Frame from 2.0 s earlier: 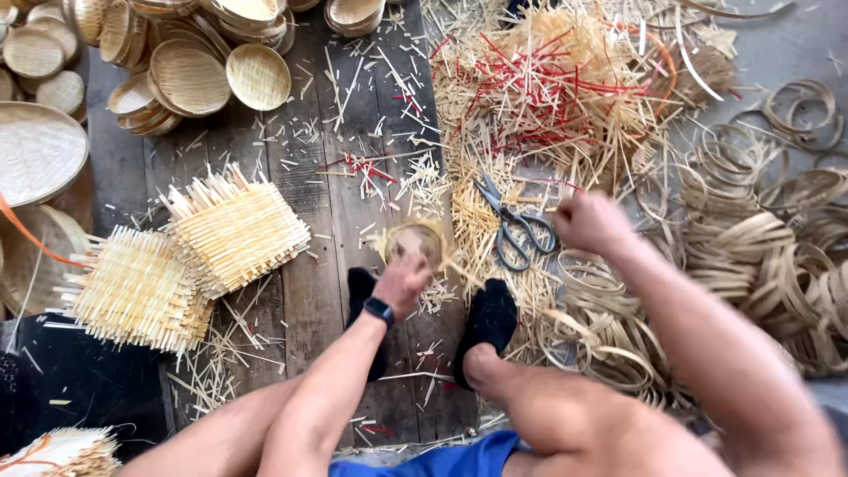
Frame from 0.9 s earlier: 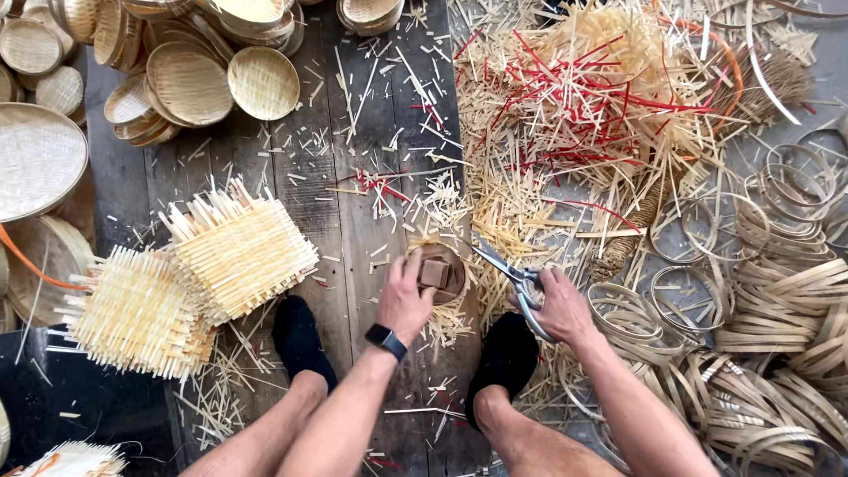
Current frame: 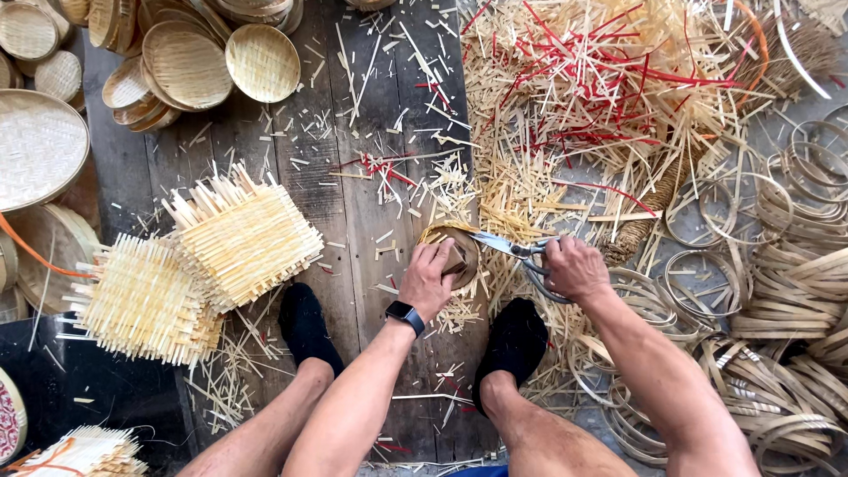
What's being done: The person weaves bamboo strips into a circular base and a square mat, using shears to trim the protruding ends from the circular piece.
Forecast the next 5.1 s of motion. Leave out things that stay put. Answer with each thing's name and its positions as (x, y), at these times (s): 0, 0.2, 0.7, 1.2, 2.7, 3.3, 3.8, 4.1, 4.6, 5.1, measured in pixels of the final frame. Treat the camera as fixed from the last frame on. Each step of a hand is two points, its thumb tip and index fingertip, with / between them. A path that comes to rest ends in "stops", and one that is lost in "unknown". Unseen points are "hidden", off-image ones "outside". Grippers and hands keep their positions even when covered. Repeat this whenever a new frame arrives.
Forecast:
metal shears: (519, 253) (510, 250) (514, 252) (517, 248) (501, 243) (518, 249) stops
left hand: (450, 278)/(449, 239) (450, 278)/(457, 240) (466, 271)/(458, 242) (461, 272)/(444, 239) (459, 265)/(449, 240) (443, 269)/(443, 242) (457, 271)/(452, 243) (448, 271)/(441, 236) (445, 278)/(453, 243) (454, 278)/(465, 252)
right hand: (547, 254)/(557, 252) (526, 256)/(544, 245) (528, 266)/(550, 244) (527, 262)/(552, 244) (523, 254)/(537, 241) (539, 256)/(553, 247) (530, 261)/(553, 244) (536, 258)/(548, 247) (540, 260)/(555, 251) (538, 259)/(550, 256)

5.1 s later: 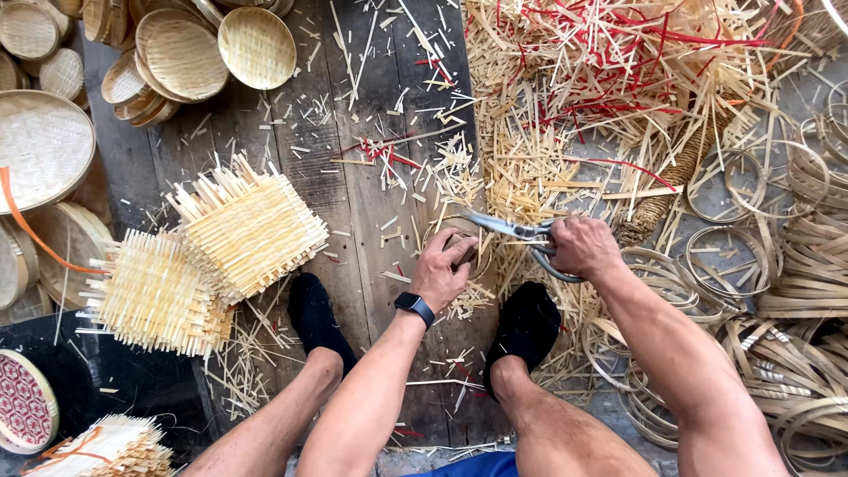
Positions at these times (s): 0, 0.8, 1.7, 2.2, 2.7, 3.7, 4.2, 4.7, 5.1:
metal shears: (527, 235) (562, 198) stops
round wooden mold with block handle: (457, 246) (463, 256) (455, 248) (455, 248) (460, 259) (447, 261) (440, 249) hidden hidden
small round woven bamboo tray: (457, 246) (462, 256) (454, 252) (451, 252) (458, 256) outside hidden hidden hidden
woven bamboo mat: (252, 231) (252, 231) (252, 231) (252, 231) (252, 231) (252, 231) (247, 227) (419, 244) (432, 257)
left hand: (465, 264)/(475, 237) (447, 238)/(441, 232) (432, 256)/(442, 254) (435, 254)/(439, 254) (453, 242)/(454, 233) (422, 254)/(416, 243) (276, 257)/(258, 234) (424, 293)/(424, 285) (440, 267)/(459, 223)
right hand: (554, 243)/(568, 240) (487, 240)/(489, 243) (486, 256)/(487, 264) (487, 254)/(496, 265) (466, 264)/(474, 269) (463, 252)/(458, 247) (463, 255)/(464, 267) (482, 238)/(473, 242) (479, 254)/(487, 249)

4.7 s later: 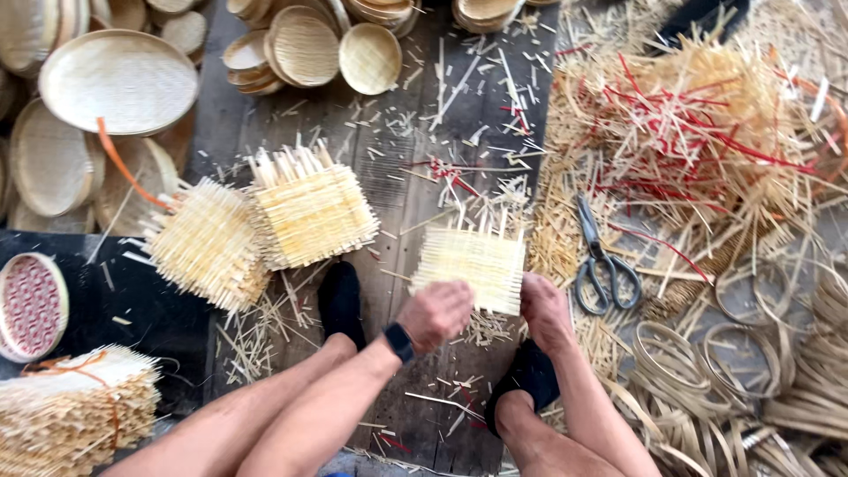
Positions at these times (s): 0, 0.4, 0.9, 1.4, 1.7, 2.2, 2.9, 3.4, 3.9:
woven bamboo mat: (469, 269) (473, 286) (477, 286) (474, 287) (474, 286) (479, 290) (480, 280) (496, 281) (496, 281)
thin bamboo ring: hidden hidden hidden hidden hidden hidden hidden (691, 362) (730, 366)
left hand: (466, 313)/(469, 305) (478, 296)/(507, 260) (480, 305)/(519, 265) (482, 298)/(514, 262) (483, 295)/(515, 258) (448, 288)/(444, 276) (451, 285)/(437, 264) (433, 273)/(412, 257) (465, 257)/(446, 237)
right hand: (526, 278)/(515, 281) (518, 294)/(525, 291) (516, 318)/(526, 303) (505, 318)/(519, 302) (506, 317)/(517, 301) (512, 297)/(520, 297) (512, 292)/(518, 292) (668, 362)/(692, 359) (687, 374)/(693, 376)

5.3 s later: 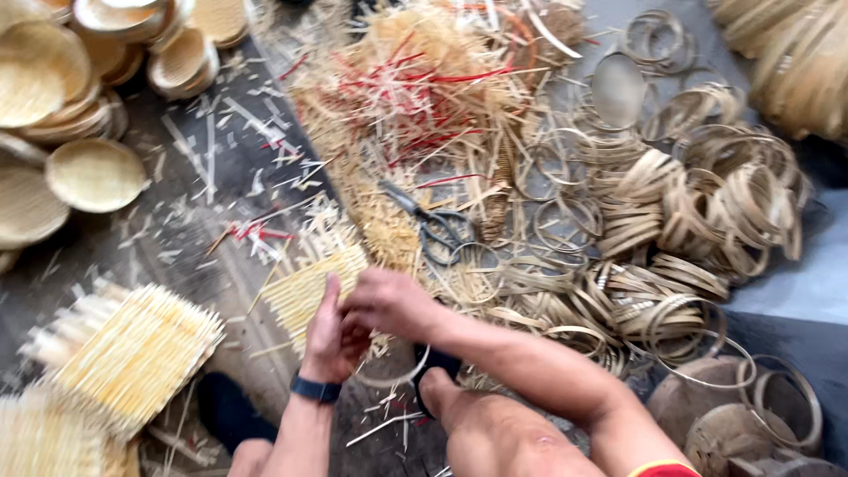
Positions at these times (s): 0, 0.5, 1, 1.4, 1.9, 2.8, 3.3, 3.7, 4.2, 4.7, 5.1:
woven bamboo mat: (314, 294) (314, 294) (314, 294) (314, 294) (314, 294) (314, 294) (314, 294) (332, 300) (328, 295) (327, 299) (319, 312)
thin bamboo ring: (391, 347) (340, 325) (312, 323) (318, 306) (333, 305) (339, 307) (340, 308) (343, 301) (339, 299) (334, 296) (325, 307)
left hand: (328, 278)/(350, 314) (282, 296)/(294, 314) (253, 306)/(261, 328) (274, 306)/(274, 310) (304, 314)/(296, 312) (311, 318)/(301, 316) (313, 313)/(306, 314) (322, 273)/(320, 270) (325, 267)/(326, 272) (324, 283)/(318, 265) (338, 343)/(341, 333)
right hand: (358, 310)/(348, 302) (354, 267)/(356, 299) (324, 268)/(356, 294) (341, 282)/(346, 279) (357, 282)/(358, 275) (356, 287)/(361, 278) (356, 283)/(365, 281) (351, 326)/(354, 333) (342, 268)/(356, 275) (386, 211)/(405, 205) (433, 300)/(433, 290)

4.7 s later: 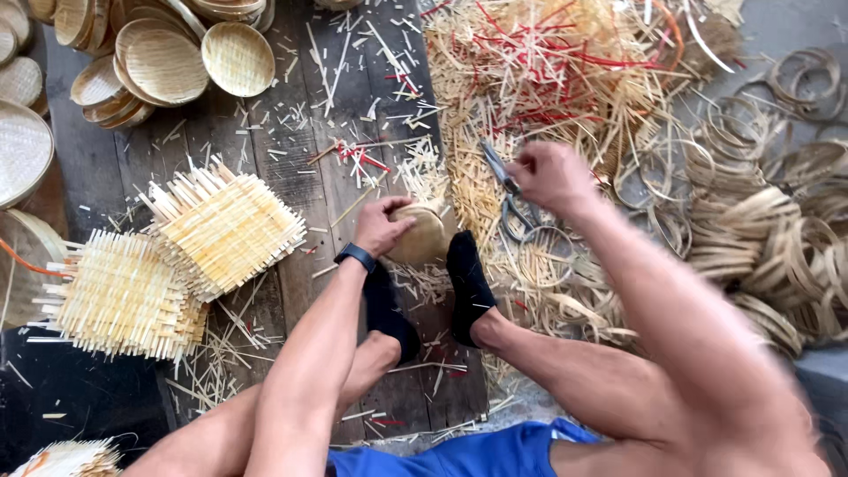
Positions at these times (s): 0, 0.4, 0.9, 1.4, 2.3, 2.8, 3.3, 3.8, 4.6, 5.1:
metal shears: (511, 196) (511, 196) (509, 197) (507, 247) (485, 229) (485, 227) (471, 224) stops
woven bamboo mat: (417, 233) (411, 242) (415, 214) (415, 221) (419, 221) stops
left hand: (413, 219)/(411, 200) (410, 278)/(417, 270) (424, 237)/(408, 207) (427, 251)/(400, 217) (418, 243)/(425, 220) (417, 245)/(420, 215) (433, 242)/(430, 222) (432, 250)/(429, 220) (425, 249)/(420, 214) (430, 248)/(432, 221)
right hand: (506, 168)/(524, 169) (506, 270)/(507, 261) (518, 236)/(538, 211) (500, 265)/(520, 258) (504, 230)/(513, 225) (500, 233)/(514, 221) (482, 234)/(502, 214) (480, 235)/(497, 215) (487, 232)/(503, 212) (480, 236)/(499, 212)

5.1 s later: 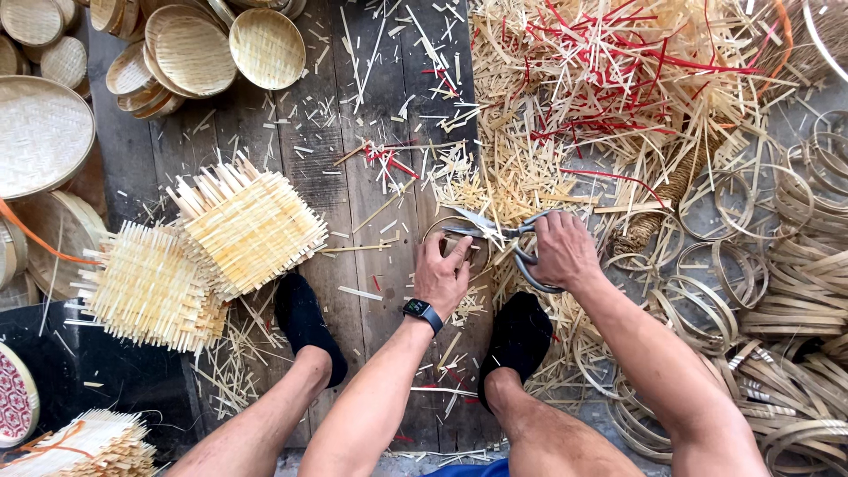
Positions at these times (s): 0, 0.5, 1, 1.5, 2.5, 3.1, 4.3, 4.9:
metal shears: (510, 235) (513, 238) (539, 208) (560, 194) stops
round wooden mold with block handle: (456, 246) (456, 251) (444, 261) (461, 275) (429, 275) hidden (487, 270) (460, 269)
woven bamboo mat: (456, 245) (456, 251) (443, 261) (458, 280) (433, 274) hidden (405, 236) outside
thin bamboo ring: (456, 246) (456, 251) (443, 261) (458, 280) (433, 274) hidden (405, 236) outside
left hand: (465, 265)/(469, 237) (453, 270)/(475, 253) (433, 235)/(425, 232) (436, 252)/(436, 251) (403, 260)/(377, 234) (478, 312)/(493, 293) (384, 201)/(386, 198) (441, 253)/(438, 249)
right hand: (525, 253)/(551, 227) (520, 259)/(551, 239) (525, 248)/(547, 226) (480, 252)/(488, 259) (476, 247)/(491, 247) (422, 272)/(426, 248) (508, 273)/(501, 260) (481, 254)/(473, 257)

